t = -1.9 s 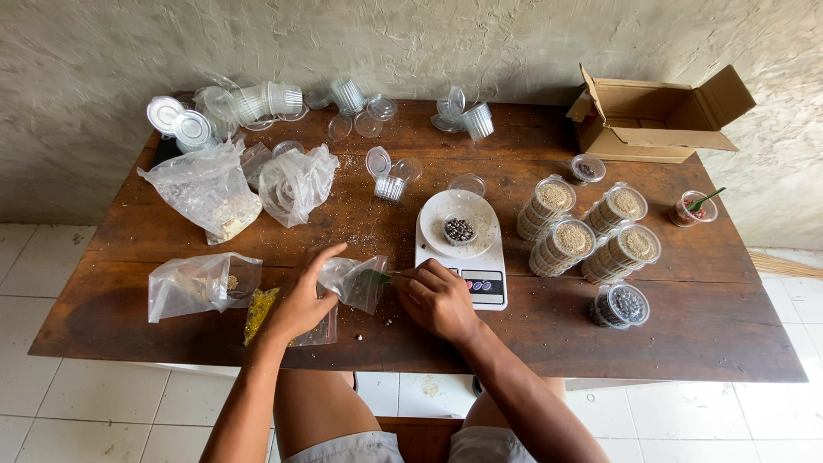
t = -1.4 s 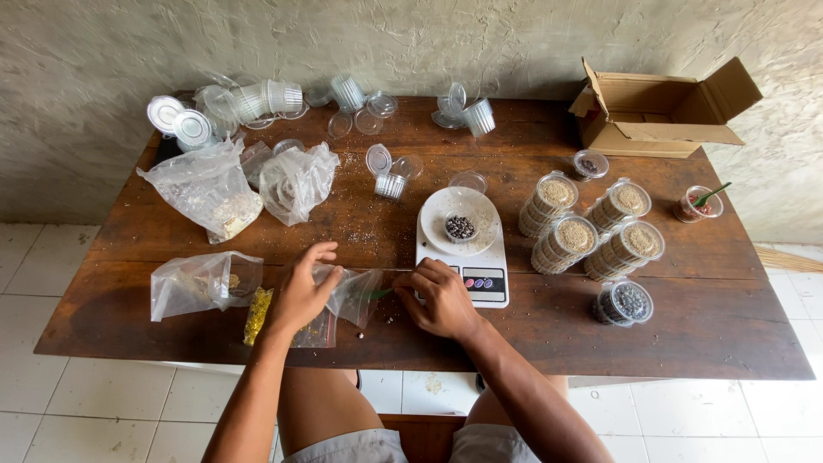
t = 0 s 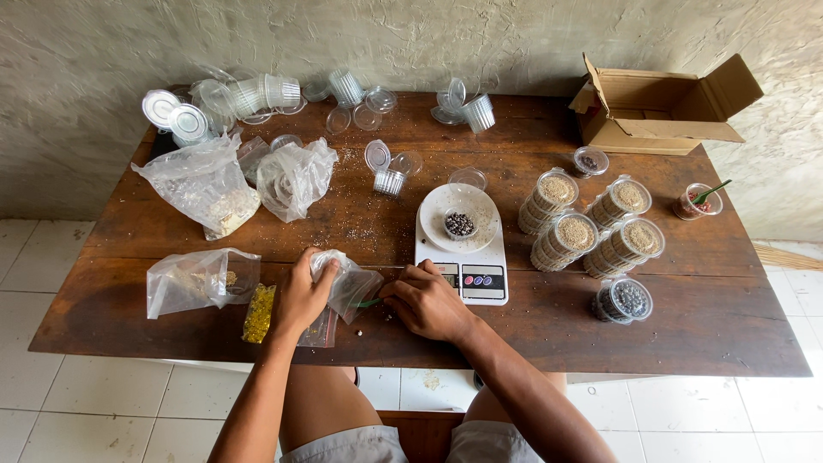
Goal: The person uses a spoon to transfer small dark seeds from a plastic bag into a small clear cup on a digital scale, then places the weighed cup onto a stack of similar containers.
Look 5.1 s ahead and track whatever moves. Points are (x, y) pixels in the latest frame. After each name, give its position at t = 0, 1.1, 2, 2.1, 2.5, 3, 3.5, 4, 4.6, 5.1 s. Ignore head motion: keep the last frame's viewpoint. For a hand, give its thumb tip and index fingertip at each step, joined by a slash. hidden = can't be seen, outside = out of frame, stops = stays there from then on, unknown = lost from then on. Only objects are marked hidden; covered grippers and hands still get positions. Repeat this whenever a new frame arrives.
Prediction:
green plastic spoon: (366, 304) (376, 294) (370, 290) (370, 290) (372, 281) (383, 274) (391, 268) (481, 225) stops
left hand: (325, 260)/(320, 261) (332, 276)/(337, 271) (321, 264)/(330, 251) (323, 263)/(317, 245) (330, 258)/(303, 228) (350, 302)/(349, 237) (348, 296)/(340, 241) stops
right hand: (385, 299)/(387, 298) (384, 291)/(391, 294) (387, 292)/(389, 292) (388, 292)/(390, 292) (393, 287)/(393, 288) (406, 280)/(406, 279) (422, 273)/(419, 273) (505, 240)/(497, 239) stops

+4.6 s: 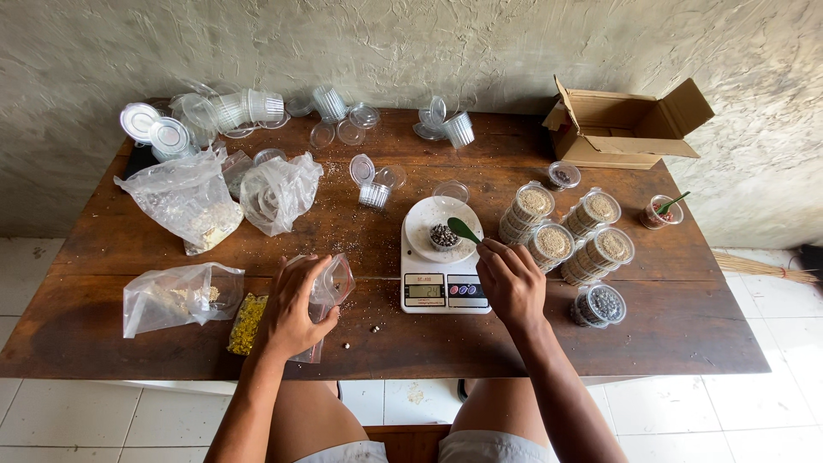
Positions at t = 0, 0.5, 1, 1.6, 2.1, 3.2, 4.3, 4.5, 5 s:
green plastic spoon: (468, 233) (464, 232) (361, 283) (355, 293) (351, 300) (448, 247) (365, 290) (340, 293) (349, 295)
left hand: (336, 307)/(328, 256) (338, 308)/(328, 257) (341, 312)/(331, 256) (339, 314)/(336, 259) (328, 323)/(337, 258) (337, 317)/(334, 263) (339, 317)/(335, 260) (338, 319)/(336, 261) (344, 317)/(332, 258)
right hand: (487, 252)/(476, 252) (484, 249)/(476, 249) (379, 298)/(374, 303) (367, 305)/(367, 305) (369, 309)/(364, 306) (476, 263)/(472, 257) (390, 299)/(384, 295) (354, 305)/(356, 296) (431, 252)/(468, 220)

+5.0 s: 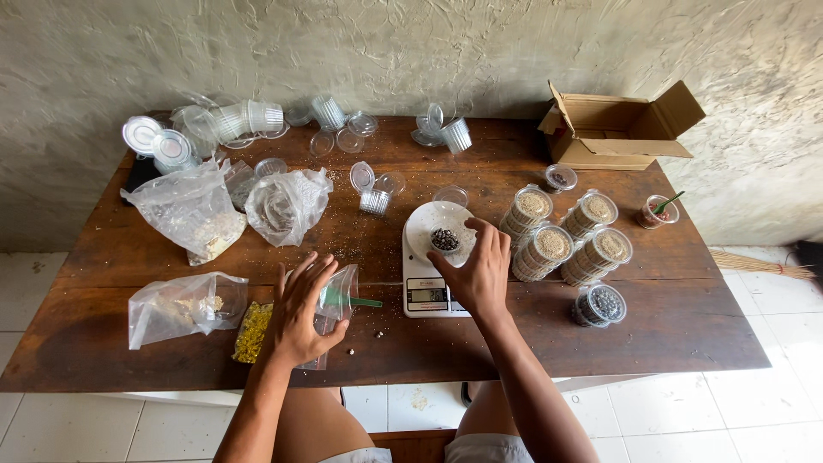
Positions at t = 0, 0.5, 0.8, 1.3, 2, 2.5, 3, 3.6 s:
small clear zip bag of dark seeds: (336, 296) (338, 294) (339, 293) (337, 294) (336, 294) (337, 294) (338, 294) (317, 290)
left hand: (349, 322)/(336, 264) (349, 320)/(336, 266) (349, 319)/(336, 267) (349, 318)/(337, 264) (341, 318)/(340, 271) (341, 310)/(336, 276) (324, 296)/(333, 275) (396, 251)/(389, 227)
right hand: (433, 255)/(469, 224) (432, 254)/(465, 226) (435, 256)/(463, 227) (392, 293)/(393, 281) (374, 301)/(381, 308) (437, 254)/(467, 225) (436, 256)/(463, 224) (435, 262)/(460, 231)

